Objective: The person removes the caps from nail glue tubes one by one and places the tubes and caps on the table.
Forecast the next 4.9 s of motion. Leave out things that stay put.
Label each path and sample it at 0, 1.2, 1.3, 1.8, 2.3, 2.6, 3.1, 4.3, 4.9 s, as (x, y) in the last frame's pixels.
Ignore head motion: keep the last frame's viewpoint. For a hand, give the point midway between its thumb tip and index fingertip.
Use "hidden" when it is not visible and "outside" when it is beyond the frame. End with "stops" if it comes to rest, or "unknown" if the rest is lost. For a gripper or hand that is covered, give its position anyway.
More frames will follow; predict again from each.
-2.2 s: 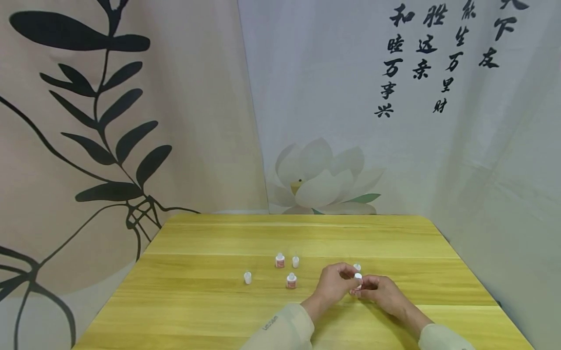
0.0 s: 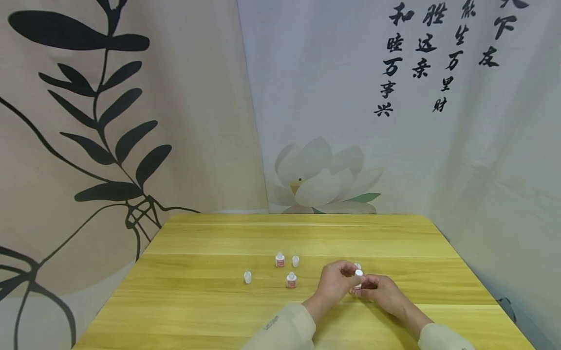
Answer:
white nail glue cap with brush: (359, 274) (352, 270) (352, 270) (348, 272) (345, 273) (343, 274) stops
left hand: (356, 275) (350, 271) (350, 271) (347, 273) (342, 275) (340, 276) stops

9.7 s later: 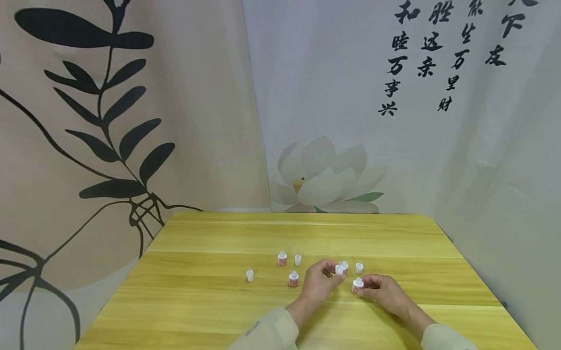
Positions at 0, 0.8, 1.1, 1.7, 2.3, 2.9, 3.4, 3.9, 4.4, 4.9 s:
white nail glue cap with brush: (339, 269) (339, 275) (339, 278) (340, 281) (341, 283) stops
left hand: (337, 273) (336, 280) (337, 283) (337, 286) (338, 288) (338, 291) (337, 292) (336, 292) stops

